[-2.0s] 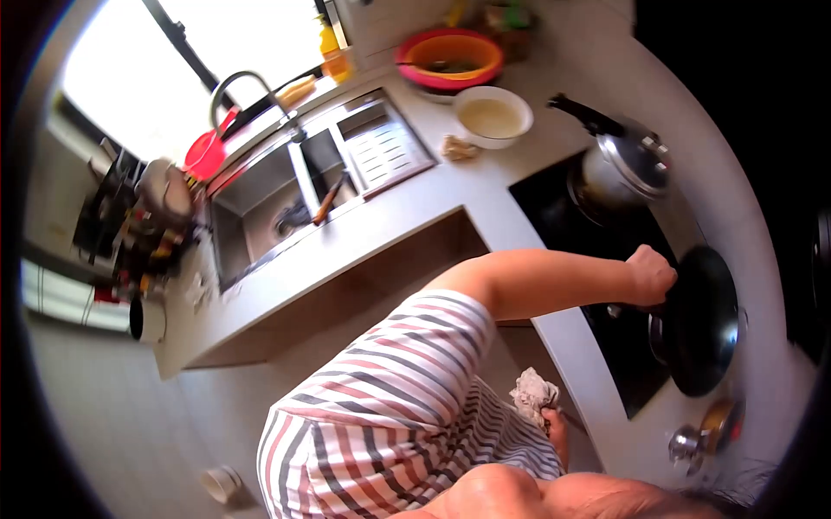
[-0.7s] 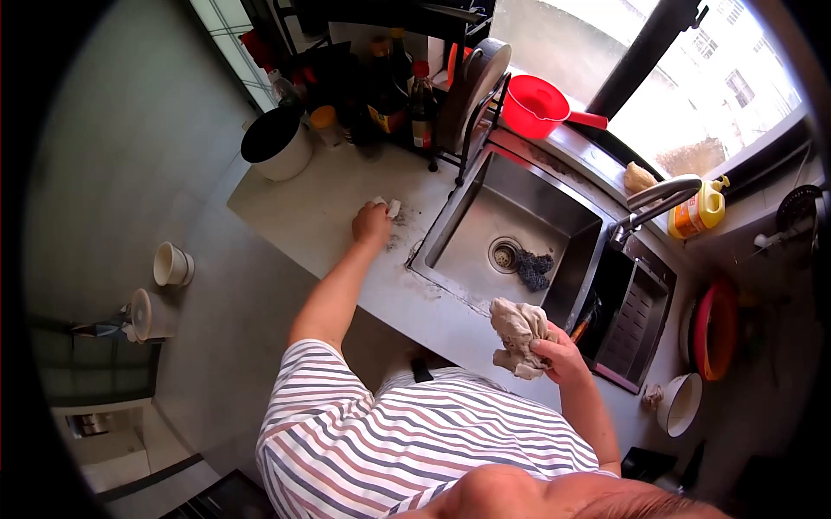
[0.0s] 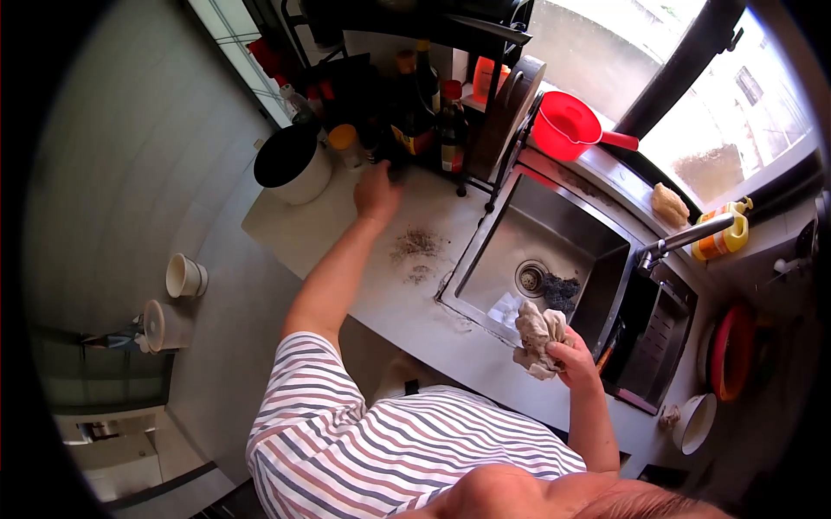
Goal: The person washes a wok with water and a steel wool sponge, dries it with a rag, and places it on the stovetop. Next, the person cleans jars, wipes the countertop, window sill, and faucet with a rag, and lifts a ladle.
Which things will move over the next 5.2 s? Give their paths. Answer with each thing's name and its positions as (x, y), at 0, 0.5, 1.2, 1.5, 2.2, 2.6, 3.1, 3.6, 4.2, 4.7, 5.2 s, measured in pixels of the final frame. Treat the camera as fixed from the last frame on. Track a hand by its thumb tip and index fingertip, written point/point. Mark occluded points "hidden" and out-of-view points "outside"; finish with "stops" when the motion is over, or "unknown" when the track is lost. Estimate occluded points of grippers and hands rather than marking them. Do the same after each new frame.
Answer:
beige cloth rag: (539, 340) (453, 295) (480, 245) (480, 276) (405, 175) (445, 196) (426, 204) (340, 217) (312, 215) (445, 260) (373, 275)
clear jar with black lid and red label: (393, 169) (396, 156) (452, 233) (447, 267) (307, 314) (310, 289) (302, 286) (281, 295) (278, 321) (304, 302) (271, 318)
left hand: (399, 184)/(387, 163) (403, 169)/(384, 144) (446, 241)/(439, 212) (431, 274)/(434, 247) (305, 324)/(294, 301) (305, 301)/(299, 276) (299, 297)/(293, 273) (279, 306)/(271, 283) (276, 332)/(262, 313) (302, 313)/(288, 288) (272, 330)/(254, 308)
right hand: (551, 344)/(538, 321) (461, 310)/(459, 291) (492, 244)/(476, 229) (470, 271)/(469, 267) (378, 194)/(375, 178) (427, 205)/(429, 189) (398, 183)/(394, 171) (315, 230)/(307, 223) (290, 236)/(283, 240) (441, 292)/(435, 292) (343, 265)/(332, 263)

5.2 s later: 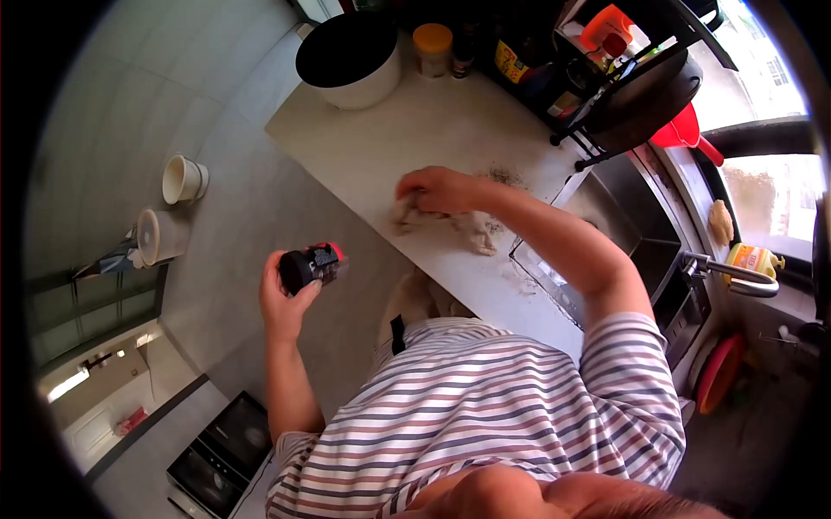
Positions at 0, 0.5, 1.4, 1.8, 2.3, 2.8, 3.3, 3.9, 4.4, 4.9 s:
beige cloth rag: (454, 223) (478, 215) (530, 150) (578, 206) (492, 258) (596, 219) (557, 184) (557, 233) (563, 196) (543, 227)
clear jar with black lid and red label: (312, 266) (319, 256) (375, 214) (438, 131) (506, 104) stops
left hand: (315, 285)/(287, 253) (319, 273)/(294, 240) (373, 234)/(362, 191) (440, 144)/(437, 103) (501, 115)/(507, 78) (484, 162)/(489, 125) (393, 243)/(392, 213) (407, 247)/(408, 219) (410, 248)/(409, 222) (403, 247)/(401, 222)
right hand: (417, 204)/(400, 198) (439, 252)/(423, 233) (496, 144)/(494, 126) (590, 202)/(591, 192) (438, 265)/(439, 249) (594, 232)/(606, 221) (574, 196)/(579, 188) (532, 256)/(535, 238) (559, 207)/(560, 200) (533, 240)/(540, 228)

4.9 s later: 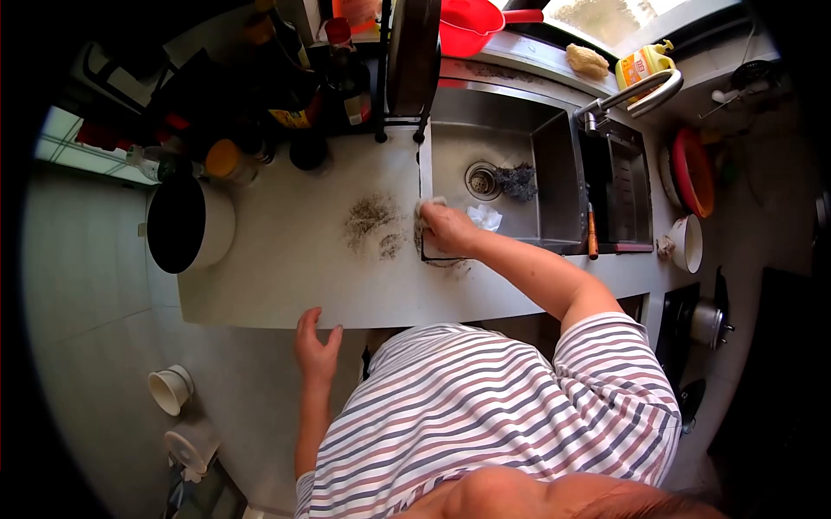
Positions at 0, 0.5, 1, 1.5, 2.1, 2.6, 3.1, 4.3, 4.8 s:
beige cloth rag: (427, 214) (410, 208) (501, 234) (630, 241) (612, 266) (502, 239) (581, 167) (596, 150) (529, 84)
right hand: (427, 232)/(425, 217) (389, 254)/(381, 228) (510, 255)/(506, 244) (644, 253)/(649, 240) (602, 279)/(611, 271) (508, 246)/(512, 232) (572, 186)/(576, 173) (603, 153)/(595, 143) (532, 98)/(531, 91)

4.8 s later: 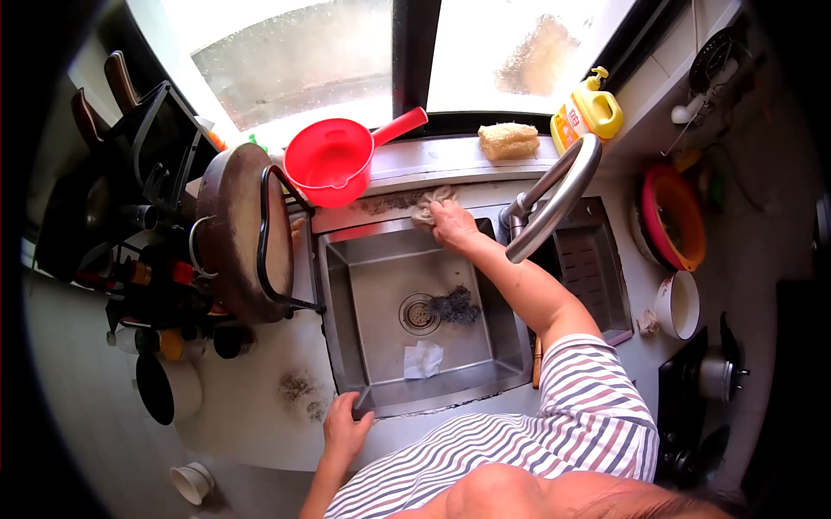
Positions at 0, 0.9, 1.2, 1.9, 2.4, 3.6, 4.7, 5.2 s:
beige cloth rag: (431, 206) (500, 275) (585, 180) (519, 150) hidden (412, 144) (362, 200) (364, 181)
yellow loofah sponge: (509, 140) (524, 135) (516, 121) (439, 225) (526, 132) (537, 140) stops
red plastic ladle: (330, 161) (330, 161) (330, 161) (330, 161) (330, 161) (347, 186) (377, 339) (369, 330)
left hand: (372, 415)/(356, 396) (507, 153)/(505, 129) (515, 141)/(505, 133) (434, 247)/(408, 214) (535, 140)/(511, 125) (364, 222)/(361, 222) (386, 377)/(383, 369) (383, 372)/(381, 364)
right hand: (437, 223)/(435, 213) (514, 280)/(507, 269) (589, 195)/(589, 182) (488, 155)/(482, 149) (550, 179)/(547, 173) (389, 167)/(392, 150) (333, 170)/(329, 158) (366, 160)/(356, 152)

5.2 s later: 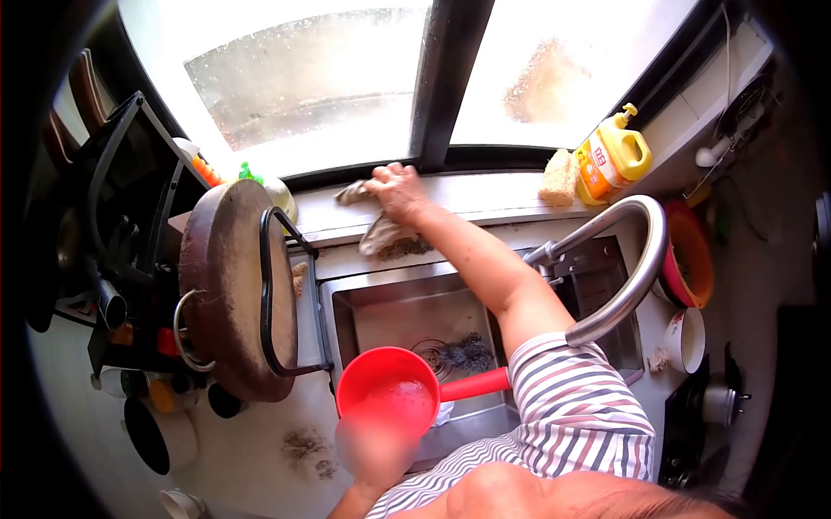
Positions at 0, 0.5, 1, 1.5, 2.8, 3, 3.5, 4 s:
beige cloth rag: (377, 221) (464, 201) (454, 208) (502, 184) (445, 224) (438, 245) (417, 243) (498, 331)
red plastic ladle: (388, 394) (394, 404) (403, 404) (413, 397) (389, 402) (389, 408) (400, 421) (427, 431)
left hand: (406, 439)/(404, 431) (414, 448)/(410, 441) (419, 445)/(419, 435) (425, 441)/(427, 431) (403, 445)/(400, 440) (403, 452)/(400, 448) (409, 470)/(401, 466) (424, 479)/(419, 473)
right hand: (379, 197)/(367, 187) (488, 184)/(490, 180) (456, 205)/(461, 200) (497, 174)/(512, 168) (449, 238)/(450, 231) (446, 256)/(441, 246) (432, 254)/(430, 246) (490, 309)/(491, 302)

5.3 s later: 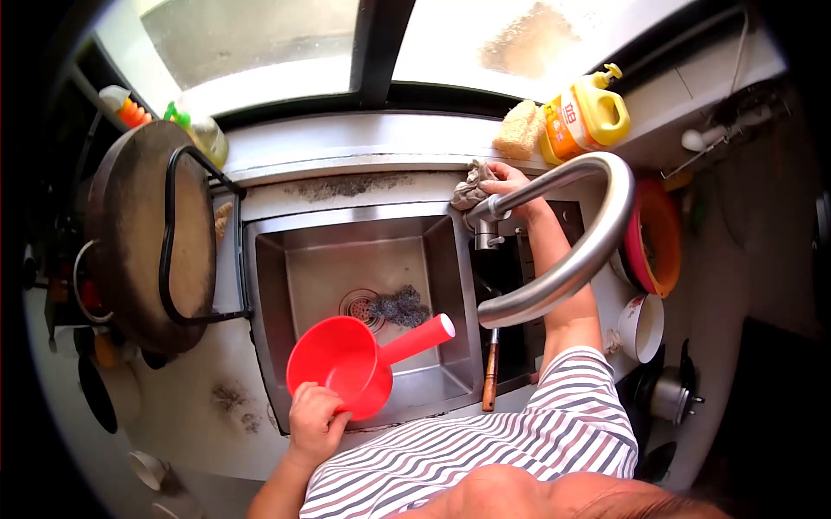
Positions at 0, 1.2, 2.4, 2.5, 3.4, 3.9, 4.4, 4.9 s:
beige cloth rag: (473, 188) (442, 189) (445, 248) (443, 283) (510, 199) (559, 221) (521, 189) (496, 216)
red plastic ladle: (340, 367) (318, 392) (321, 392) (325, 388) (340, 364) (340, 369) (344, 366) (331, 371)
left hand: (349, 413)/(341, 408) (334, 439)/(324, 433) (321, 423)/(317, 413) (323, 420)/(320, 410) (337, 398)/(330, 389) (338, 403)/(334, 394) (339, 403)/(334, 392) (332, 406)/(326, 397)
right hand: (481, 183)/(476, 170) (442, 205)/(449, 188) (446, 257)/(447, 251) (455, 287)/(453, 280) (498, 187)/(497, 186) (589, 205)/(580, 193) (550, 153)/(566, 149) (518, 173)/(528, 179)

